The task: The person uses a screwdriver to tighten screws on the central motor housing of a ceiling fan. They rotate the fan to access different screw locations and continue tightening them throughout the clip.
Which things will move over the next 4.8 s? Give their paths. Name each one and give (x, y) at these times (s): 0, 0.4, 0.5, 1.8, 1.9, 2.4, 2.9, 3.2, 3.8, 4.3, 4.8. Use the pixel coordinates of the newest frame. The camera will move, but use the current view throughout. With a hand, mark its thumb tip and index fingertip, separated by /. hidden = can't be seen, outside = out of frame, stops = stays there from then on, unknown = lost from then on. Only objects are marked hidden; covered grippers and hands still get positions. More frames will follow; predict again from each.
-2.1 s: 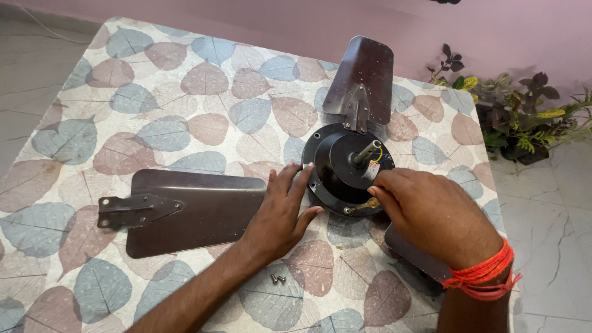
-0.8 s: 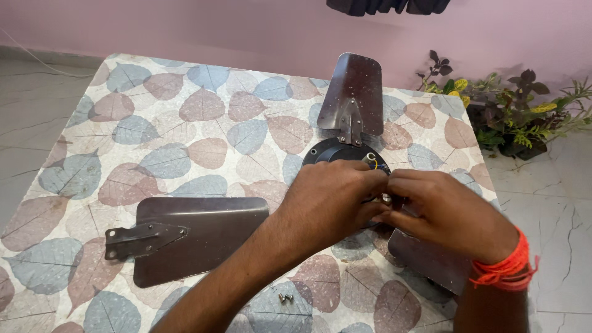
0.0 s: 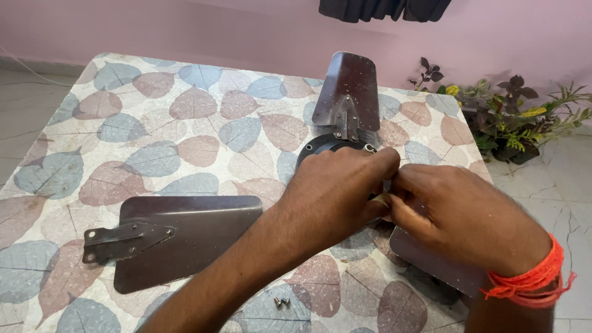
left hand: (390, 205)/(382, 179) (385, 196)/(382, 169) (384, 196)/(382, 171) (382, 212)/(371, 196) (382, 214)/(372, 197) (382, 212)/(375, 198) (384, 214)/(380, 195) (383, 212)/(376, 198) (381, 211)/(377, 196) stops

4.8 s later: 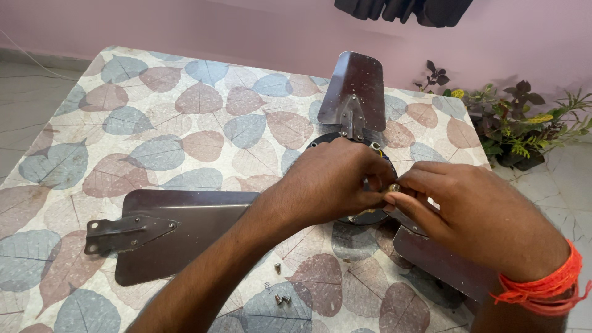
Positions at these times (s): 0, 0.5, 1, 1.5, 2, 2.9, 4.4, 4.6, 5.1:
left hand: (390, 207)/(387, 190) (390, 205)/(388, 188) (391, 203)/(387, 191) (388, 204)/(383, 192) (390, 204)/(384, 187) (390, 209)/(384, 193) (389, 215)/(372, 201) (394, 210)/(388, 194) (393, 208)/(381, 197)

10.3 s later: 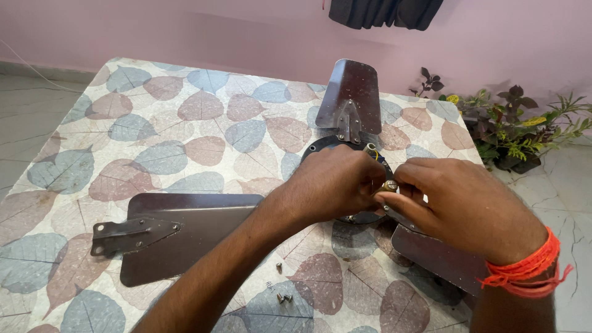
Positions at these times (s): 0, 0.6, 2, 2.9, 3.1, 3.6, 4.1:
yellow-handled screwdriver: (388, 187) (388, 191) (388, 191) (377, 190) (364, 156) (358, 129) (362, 136)
left hand: (381, 209)/(375, 192) (378, 216)/(366, 200) (379, 215)/(373, 198) (366, 211)/(362, 197) (351, 180)/(344, 171) (348, 158)/(341, 145) (351, 164)/(342, 154)
right hand: (383, 201)/(405, 194) (380, 203)/(403, 200) (379, 204)/(387, 185) (389, 206)/(388, 177) (388, 195)/(389, 184) (348, 221)/(350, 214) (351, 213)/(347, 211)

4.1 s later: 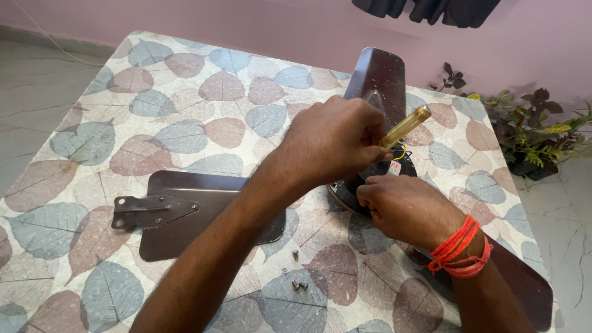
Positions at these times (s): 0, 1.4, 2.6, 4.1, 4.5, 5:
ceiling fan motor with two attached blades: (373, 176) (373, 176) (373, 176) (362, 169) stops
yellow-handled screwdriver: (400, 130) (415, 134) (430, 146) (519, 154) (579, 169) outside
left hand: (385, 159)/(375, 148) (393, 159)/(380, 152) (411, 169)/(393, 150) (373, 204)/(377, 177) (386, 189)/(374, 113) (371, 214)/(358, 125)
right hand: (375, 210)/(371, 207) (341, 237)/(338, 228) (303, 264)/(303, 256) (555, 140)/(572, 139) outside outside

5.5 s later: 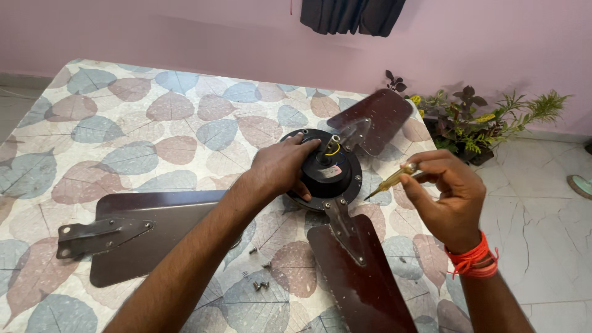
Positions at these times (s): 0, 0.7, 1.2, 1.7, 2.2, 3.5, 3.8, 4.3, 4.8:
yellow-handled screwdriver: (390, 181) (366, 183) (371, 181) (383, 180) (377, 175) (324, 180) (326, 182) (325, 182) (329, 185)
left hand: (304, 207)/(316, 139) (294, 178)/(312, 141) (295, 180)/(314, 142) (296, 179)/(318, 141) (291, 188)/(317, 142) (298, 196)/(317, 139) stops
right hand: (400, 178)/(410, 169) (380, 176)/(369, 160) (383, 175)/(381, 163) (394, 175)/(385, 166) (388, 175)/(377, 164) (332, 168)/(330, 157) (332, 169)/(333, 156) (328, 172)/(330, 158) (332, 175)/(343, 163)

